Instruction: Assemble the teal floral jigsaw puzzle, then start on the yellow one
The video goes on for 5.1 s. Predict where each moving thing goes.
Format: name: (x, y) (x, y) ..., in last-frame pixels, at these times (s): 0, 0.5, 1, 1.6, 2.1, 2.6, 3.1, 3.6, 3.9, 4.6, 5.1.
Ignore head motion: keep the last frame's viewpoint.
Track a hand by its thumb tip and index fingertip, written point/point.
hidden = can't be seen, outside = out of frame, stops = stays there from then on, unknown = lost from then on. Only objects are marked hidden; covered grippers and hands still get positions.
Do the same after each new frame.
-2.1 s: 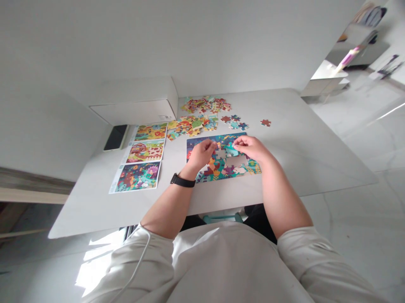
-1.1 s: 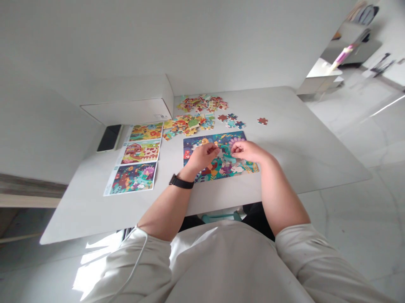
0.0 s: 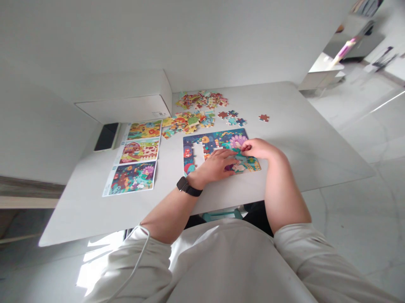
light teal puzzle piece: (232, 121) (232, 121) (232, 121) (232, 121) (232, 121) (232, 121) (232, 121) (234, 119) (232, 129) (225, 140) (223, 139)
left hand: (233, 173)/(239, 164) (233, 172)/(240, 165) (235, 173)/(240, 164) (234, 175)/(239, 163) (233, 174)/(238, 163) (221, 145)/(216, 156) (210, 137)/(208, 152) (212, 141)/(213, 145) (216, 140)/(214, 141) (221, 141)/(216, 145) (221, 142)/(215, 146)
right hand: (241, 156)/(240, 154) (242, 156)/(242, 153) (241, 157)/(246, 155) (241, 157)/(241, 153) (240, 157)/(240, 154) (242, 127)/(242, 127) (235, 125)/(231, 119) (235, 117)/(238, 116) (234, 125)/(237, 125) (227, 135)/(229, 135) (225, 138)/(226, 137)

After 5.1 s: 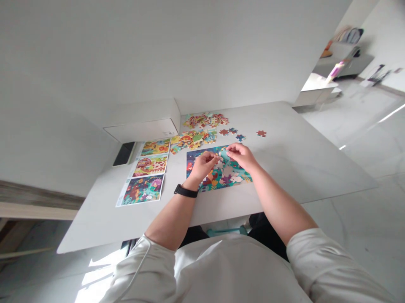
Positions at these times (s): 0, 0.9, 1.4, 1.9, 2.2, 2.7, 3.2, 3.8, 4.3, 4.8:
light teal puzzle piece: (223, 154) (227, 159) (225, 162) (226, 167) (226, 167) (226, 167) (226, 164) (224, 162) stops
left hand: (221, 156)/(216, 160) (218, 156)/(216, 163) (221, 166)/(219, 169) (223, 169)/(220, 170) (222, 171)/(220, 171) (222, 172)/(220, 171) (221, 172)/(221, 168) (220, 170)/(221, 168) (214, 156)/(212, 166) (207, 151)/(209, 149)
right hand: (225, 152)/(226, 151) (228, 157)/(229, 154) (228, 167)/(228, 164) (230, 171)/(228, 166) (230, 170)/(228, 166) (231, 171)/(228, 165) (228, 168)/(229, 164) (228, 166)/(230, 166) (235, 149)/(237, 155) (244, 136)/(242, 135)

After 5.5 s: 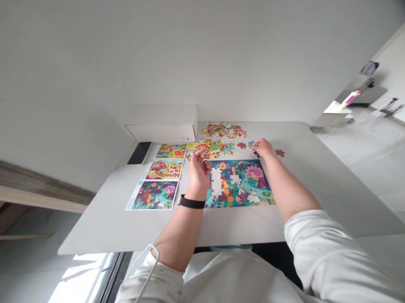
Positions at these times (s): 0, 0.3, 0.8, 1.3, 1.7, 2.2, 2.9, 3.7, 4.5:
dark blue patterned puzzle piece: (252, 144) (246, 145) (228, 164) (227, 164) (226, 164) (216, 164) (218, 165) (213, 170) (214, 170)
left hand: (193, 149)/(202, 152) (198, 148)/(202, 152) (225, 162)/(220, 161) (223, 162)/(216, 159) (222, 161)/(214, 157) (214, 159)/(205, 155) (213, 161)/(208, 157) (208, 169)/(205, 164) (211, 170)/(206, 164)
right hand: (252, 148)/(255, 145) (248, 146)/(250, 144) (232, 161)/(232, 159) (233, 160)/(231, 158) (232, 161)/(232, 158) (233, 160)/(233, 158) (226, 170)/(221, 167) (220, 174)/(216, 172) (220, 177)/(216, 174)

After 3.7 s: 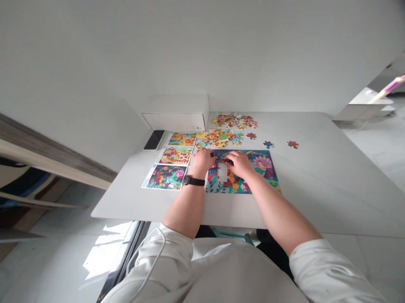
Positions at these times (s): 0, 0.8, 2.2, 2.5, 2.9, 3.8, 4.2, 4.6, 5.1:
reddish-brown puzzle piece: (293, 144) (293, 144) (293, 144) (293, 144) (293, 144) (292, 143) (293, 144) (265, 135) (240, 150)
left hand: (215, 158)/(213, 153) (218, 158)/(214, 153) (222, 160)/(219, 156) (221, 157)/(220, 151) (216, 139)/(215, 142) (208, 136)/(210, 139) (207, 137)/(209, 140) (214, 138)/(213, 141) (228, 144)/(224, 146)
right hand: (227, 163)/(223, 160) (226, 166)/(222, 162) (232, 174)/(226, 167) (233, 170)/(227, 163) (258, 152)/(257, 149) (293, 144)/(291, 142) (292, 148)/(296, 146) (265, 135)/(268, 132) (242, 149)/(243, 150)

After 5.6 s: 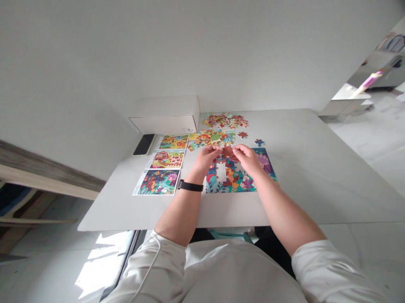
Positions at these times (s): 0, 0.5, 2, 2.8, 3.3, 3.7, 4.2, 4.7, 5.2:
reddish-brown puzzle piece: (228, 151) (225, 153) (221, 165) stops
left hand: (225, 149)/(220, 153) (223, 150)/(217, 152) (214, 156)/(213, 153) (214, 164)/(213, 156) (216, 165)/(213, 156) (217, 167)/(213, 156) (217, 167)/(214, 157) (219, 167)/(216, 157) (219, 162)/(217, 157)
right hand: (232, 149)/(231, 152) (229, 158)/(225, 150) (227, 167)/(222, 166) (225, 171)/(220, 170) (230, 166)/(225, 165) (230, 168)/(225, 169) (229, 169)/(226, 169) stops

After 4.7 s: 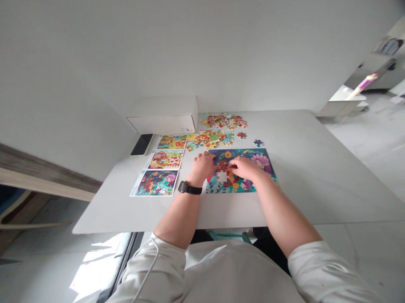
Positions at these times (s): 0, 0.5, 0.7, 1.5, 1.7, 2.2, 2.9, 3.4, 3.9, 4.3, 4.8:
navy blue puzzle piece: (258, 142) (258, 142) (258, 142) (258, 142) (258, 142) (257, 142) (230, 156) (228, 160) stops
left hand: (218, 167)/(215, 157) (217, 163)/(215, 157) (217, 156)/(221, 152) (221, 153)/(221, 150) (220, 152)/(220, 147) (216, 150)/(216, 144) (217, 150)/(215, 146) (226, 161)/(220, 161) (223, 159)/(218, 164) (225, 161)/(220, 165) (227, 164)/(223, 167)
right hand: (230, 169)/(228, 171) (229, 168)/(228, 170) (231, 162)/(229, 163) (269, 145)/(269, 142) (261, 146)/(263, 143) (259, 143)/(262, 142) (233, 158)/(238, 156) (229, 162)/(232, 161) (230, 162)/(232, 161) (229, 164)/(230, 161) (231, 160)/(232, 159)

